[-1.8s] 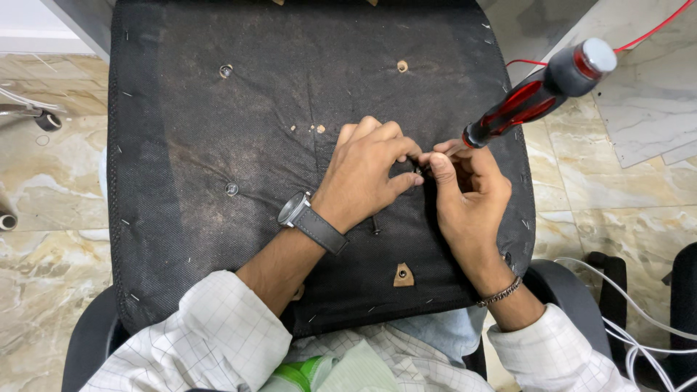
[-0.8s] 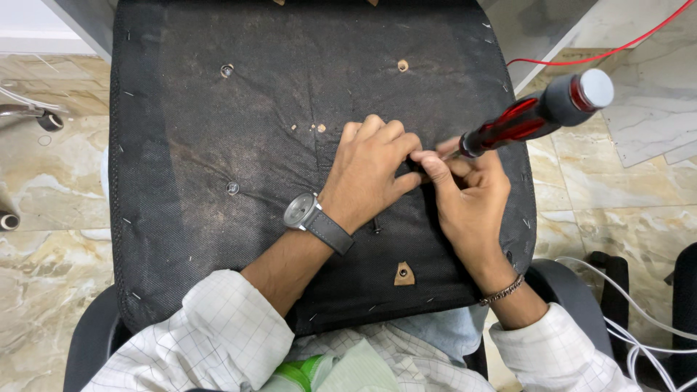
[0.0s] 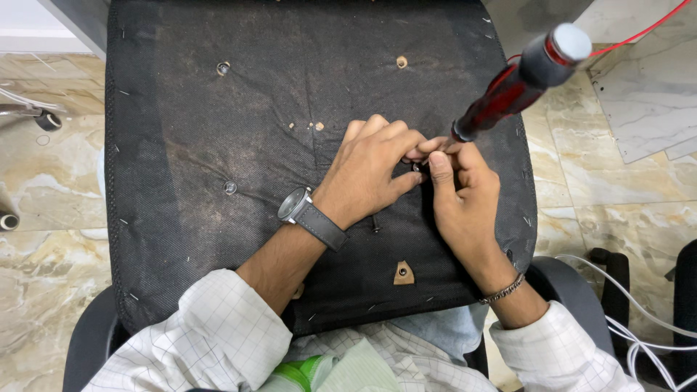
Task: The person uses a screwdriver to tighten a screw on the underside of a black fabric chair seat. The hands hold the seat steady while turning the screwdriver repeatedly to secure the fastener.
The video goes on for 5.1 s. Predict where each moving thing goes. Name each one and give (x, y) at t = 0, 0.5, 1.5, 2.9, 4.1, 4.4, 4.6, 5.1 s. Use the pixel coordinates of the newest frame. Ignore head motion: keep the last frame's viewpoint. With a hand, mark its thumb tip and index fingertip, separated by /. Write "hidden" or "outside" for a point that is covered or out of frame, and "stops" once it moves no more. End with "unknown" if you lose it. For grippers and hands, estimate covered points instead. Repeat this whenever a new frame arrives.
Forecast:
red and black screwdriver: (505, 97) (522, 115) (489, 100) (463, 75) (529, 97) (540, 113) (571, 125) (567, 123)
left hand: (421, 179)/(417, 156) (424, 181)/(427, 149) (420, 181)/(422, 156) (419, 183)/(417, 161) (427, 174)/(412, 164) (433, 176)/(424, 161) (435, 175)/(419, 159) (429, 182)/(411, 170)
right hand: (433, 152)/(425, 149) (434, 156)/(426, 150) (426, 157)/(438, 153) (424, 157)/(438, 153) (452, 154)/(454, 143) (477, 134)/(471, 133) (495, 134)/(490, 132) (487, 133)/(485, 134)

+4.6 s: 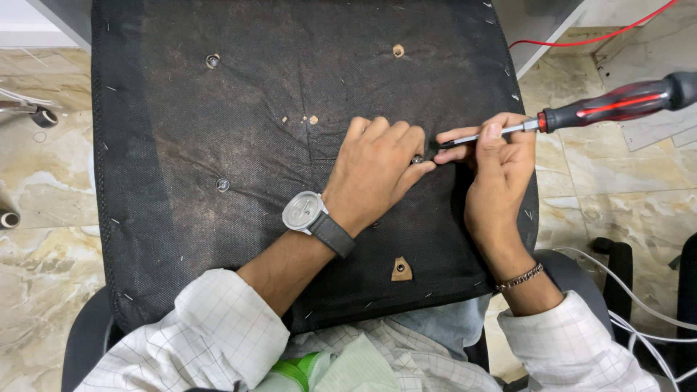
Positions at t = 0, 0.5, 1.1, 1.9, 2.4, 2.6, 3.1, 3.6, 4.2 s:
red and black screwdriver: (572, 114) (568, 112) (547, 109) (521, 109) (517, 120) (498, 104) (494, 89) (519, 99) (520, 102)
left hand: (432, 169)/(415, 153) (425, 176)/(407, 164) (425, 174)/(413, 161) (418, 172)/(413, 156) (417, 173)/(413, 153) (415, 172)/(409, 157) (417, 173)/(412, 156) stops
right hand: (493, 125)/(488, 123) (485, 124)/(483, 125) (442, 139)/(448, 138) (428, 147)/(426, 147) (427, 148)/(426, 145) (427, 149)/(422, 147) (424, 147)/(435, 145) (423, 148)/(421, 145) (434, 146)/(425, 144)

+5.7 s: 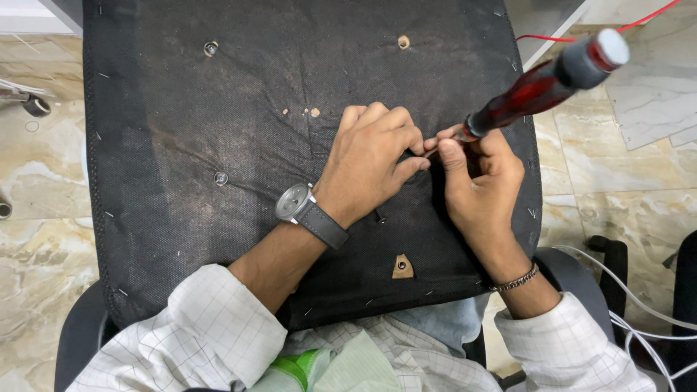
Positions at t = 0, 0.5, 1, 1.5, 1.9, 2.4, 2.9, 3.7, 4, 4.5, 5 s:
red and black screwdriver: (528, 96) (520, 102) (512, 87) (526, 97) (525, 84) (537, 95) (531, 93) (539, 105) stops
right hand: (446, 139)/(445, 136) (443, 139)/(448, 138) (455, 134)/(436, 130) (438, 137)/(452, 134) (447, 135)/(443, 131) (458, 132)/(444, 131) (451, 138)/(443, 129) stops

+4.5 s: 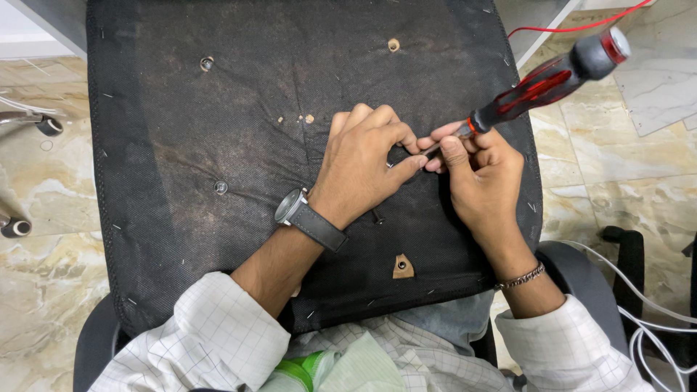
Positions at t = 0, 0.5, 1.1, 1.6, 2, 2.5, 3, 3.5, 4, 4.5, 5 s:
red and black screwdriver: (527, 94) (529, 98) (528, 106) (531, 110) (523, 86) (535, 113) (535, 115) (532, 141) (535, 135) (530, 124) (466, 73)
right hand: (446, 134)/(437, 132) (444, 137)/(441, 135) (435, 141)/(440, 140) (435, 143)/(442, 146) (443, 139)/(441, 129) (444, 138)/(443, 127) (437, 143)/(439, 138) (426, 153)/(438, 156) (430, 151)/(435, 156) (434, 151)/(428, 149) (437, 129)/(421, 110)

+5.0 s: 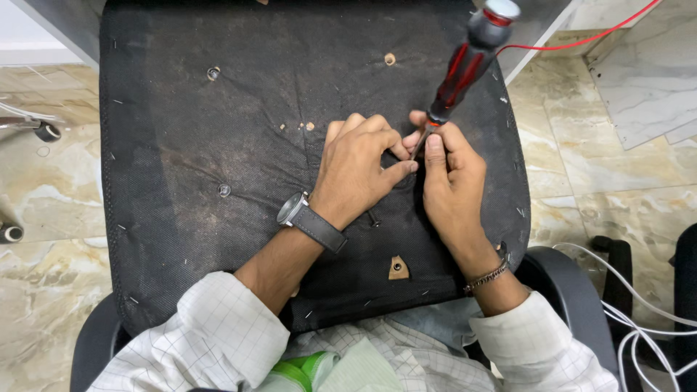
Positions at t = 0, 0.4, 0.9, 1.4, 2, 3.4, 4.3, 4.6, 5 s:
red and black screwdriver: (457, 84) (456, 80) (473, 85) (463, 86) (491, 92) (475, 90) (475, 94) (494, 90) (483, 92)
right hand: (431, 135)/(415, 118) (424, 137)/(408, 130) (430, 137)/(418, 131) (422, 141)/(413, 131) (432, 137)/(420, 126) (420, 141)/(420, 138) (420, 142)/(429, 140) (431, 136)/(423, 124) (419, 140)/(428, 141)

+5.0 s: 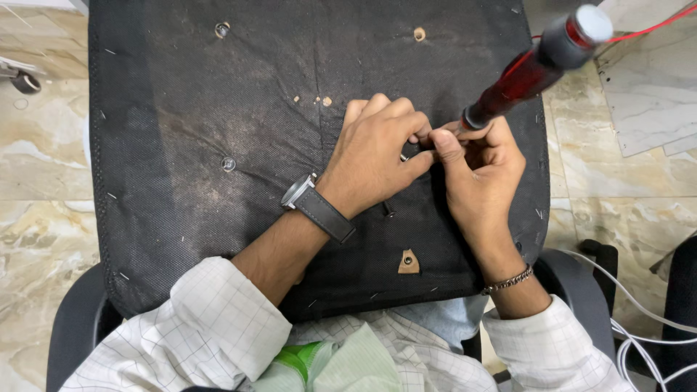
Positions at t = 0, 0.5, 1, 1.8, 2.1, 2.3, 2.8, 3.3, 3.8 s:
red and black screwdriver: (521, 83) (506, 73) (527, 79) (530, 76) (523, 84) (526, 76) (498, 73) (508, 82) (498, 78)
right hand: (442, 130)/(451, 131) (451, 129)/(442, 134) (450, 130)/(447, 124) (457, 127)/(450, 122) (449, 130)/(450, 126) (460, 127)/(448, 115) (443, 136)/(447, 132) (444, 132)/(445, 132) (440, 134)/(451, 137)

